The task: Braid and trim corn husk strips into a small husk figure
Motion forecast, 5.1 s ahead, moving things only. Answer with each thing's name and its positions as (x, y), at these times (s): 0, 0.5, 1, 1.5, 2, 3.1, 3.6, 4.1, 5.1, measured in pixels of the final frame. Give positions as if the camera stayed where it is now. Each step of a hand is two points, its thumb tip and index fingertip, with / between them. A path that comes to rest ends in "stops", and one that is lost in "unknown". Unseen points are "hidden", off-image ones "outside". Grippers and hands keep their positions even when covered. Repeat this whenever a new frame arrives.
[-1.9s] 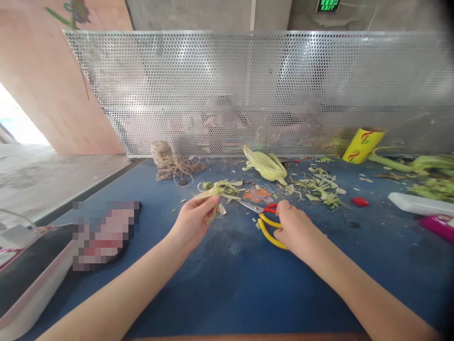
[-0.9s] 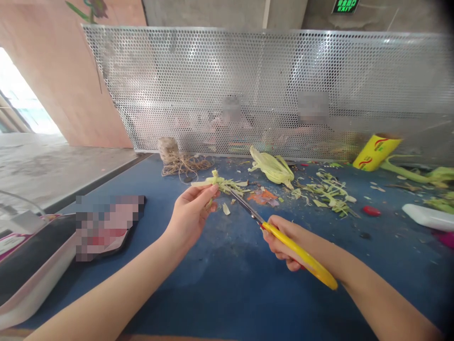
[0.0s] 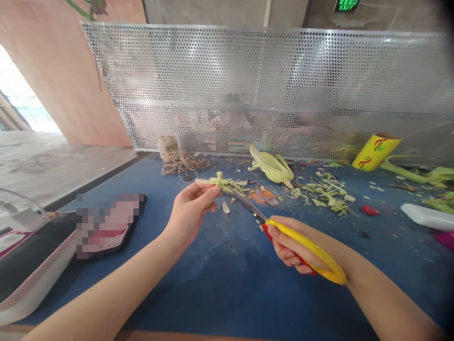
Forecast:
scissors with red and yellow handles: (279, 233) (280, 234) (283, 239) (286, 240) (287, 239) (294, 238) (295, 237) (296, 223) (299, 225)
small braided corn husk figure: (218, 181) (218, 181) (223, 184) (220, 181) (220, 182) (227, 186) (227, 186) (221, 178) (228, 196)
left hand: (222, 189)/(217, 188) (222, 189)/(216, 188) (225, 193)/(220, 192) (222, 190)/(217, 189) (222, 191)/(217, 190) (226, 196)/(222, 194) (225, 195)/(221, 193) (221, 188)/(217, 187) (227, 205)/(227, 200)
right hand: (260, 224)/(275, 240) (261, 225)/(275, 241) (266, 225)/(282, 252) (271, 224)/(292, 263) (276, 222)/(297, 265) (282, 219)/(301, 263) (283, 219)/(306, 261) (281, 205)/(305, 247) (296, 230)/(291, 230)

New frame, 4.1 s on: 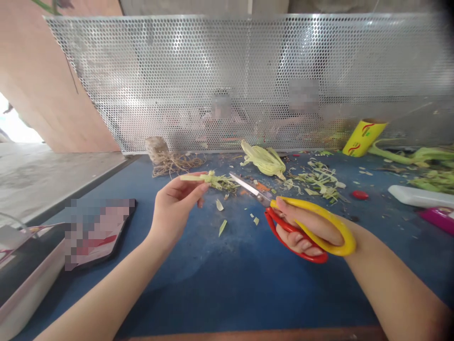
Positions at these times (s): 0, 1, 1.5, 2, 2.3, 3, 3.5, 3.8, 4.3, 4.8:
scissors with red and yellow handles: (285, 216) (279, 219) (277, 231) (273, 235) (266, 237) (266, 237) (270, 236) (268, 234) (266, 223) (270, 225)
small braided corn husk figure: (209, 177) (217, 195) (225, 213) (227, 212) (227, 212) (227, 210) (228, 212) (228, 213) (212, 188) (212, 190)
left hand: (208, 187)/(205, 186) (216, 204)/(216, 199) (218, 221)/(214, 190) (222, 220)/(214, 187) (222, 219)/(214, 187) (222, 217)/(214, 188) (224, 220)/(216, 191) (223, 220)/(216, 190) (214, 193)/(215, 190) (216, 196)/(211, 193)
right hand: (271, 198)/(296, 238) (284, 223)/(281, 222) (274, 241)/(283, 234) (273, 239)/(275, 241) (268, 236)/(269, 243) (256, 224)/(271, 248) (261, 224)/(277, 246) (263, 233)/(265, 233) (270, 225)/(278, 220) (234, 228)/(219, 223)

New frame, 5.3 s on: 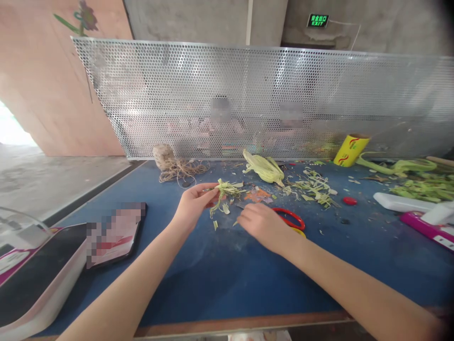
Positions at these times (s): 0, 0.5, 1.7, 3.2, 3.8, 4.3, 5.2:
scissors with red and yellow handles: (282, 219) (282, 219) (282, 219) (272, 198) stops
small braided corn husk figure: (222, 188) (231, 194) (234, 196) (221, 193) stops
left hand: (222, 190)/(220, 187) (229, 197)/(228, 193) (237, 199)/(232, 197) (222, 196)/(216, 185) (223, 196)/(212, 187) (223, 196)/(215, 187) (222, 196)/(216, 185)
right hand: (244, 222)/(244, 226) (242, 199)/(238, 191) (261, 205)/(256, 202) (273, 207)/(274, 191) (273, 208)/(274, 190) (276, 207)/(275, 194) (273, 210)/(275, 194)

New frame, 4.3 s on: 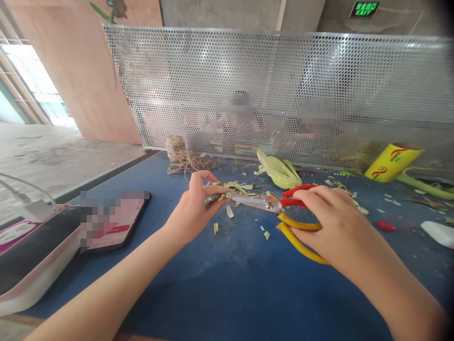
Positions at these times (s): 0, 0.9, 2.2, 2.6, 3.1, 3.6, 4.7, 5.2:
scissors with red and yellow handles: (288, 211) (287, 215) (303, 213) (288, 240) (286, 256) stops
small braided corn husk figure: (226, 196) (225, 196) (227, 191) (232, 192) (227, 192) (210, 180) (215, 181) (215, 182)
left hand: (226, 198)/(218, 187) (225, 198)/(220, 185) (232, 196)/(227, 186) (235, 194)/(233, 195) (230, 194)/(228, 192) (212, 178)/(211, 181) (216, 184)/(212, 181) (216, 185)/(214, 182)
right hand: (289, 222)/(290, 205) (286, 225)/(291, 205) (293, 215)/(308, 211) (287, 231)/(287, 224) (223, 248)/(218, 247) (298, 194)/(285, 194) (214, 229)/(209, 223) (237, 224)/(231, 226)

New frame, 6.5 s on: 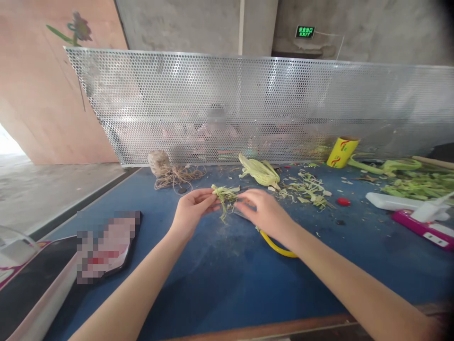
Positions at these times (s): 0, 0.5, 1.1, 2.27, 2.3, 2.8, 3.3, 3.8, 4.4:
small braided corn husk figure: (221, 194) (222, 195) (236, 203) (242, 208) (241, 208) (238, 207) (239, 204) (249, 200) (257, 195)
left hand: (219, 196)/(217, 192) (222, 197)/(217, 194) (235, 207)/(231, 202) (242, 210)/(240, 203) (241, 208)/(239, 201) (239, 207)/(235, 200) (237, 207)/(232, 201) (245, 209)/(236, 194) (250, 215)/(252, 215)
right hand: (239, 201)/(238, 195) (233, 218)/(231, 226) (245, 207)/(240, 199) (247, 210)/(241, 208) (247, 209)/(241, 206) (243, 216)/(238, 208) (247, 209)/(243, 214) (244, 209)/(241, 209) (253, 201)/(248, 198)

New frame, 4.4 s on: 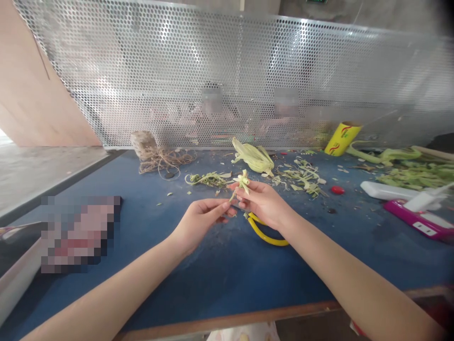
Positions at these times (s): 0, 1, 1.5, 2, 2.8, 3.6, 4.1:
small braided corn husk figure: (243, 183) (234, 184) (223, 192) (225, 194) (230, 196) stops
left hand: (233, 205)/(236, 204) (223, 194)/(223, 184) (217, 192)/(218, 189) (224, 200)/(221, 187) (225, 205)/(224, 185) (224, 204)/(227, 194) (223, 196)/(226, 198)
right hand: (237, 189)/(233, 186) (233, 195)/(237, 177) (231, 200)/(230, 194) (235, 195)/(237, 198) (231, 198)/(230, 194) stops

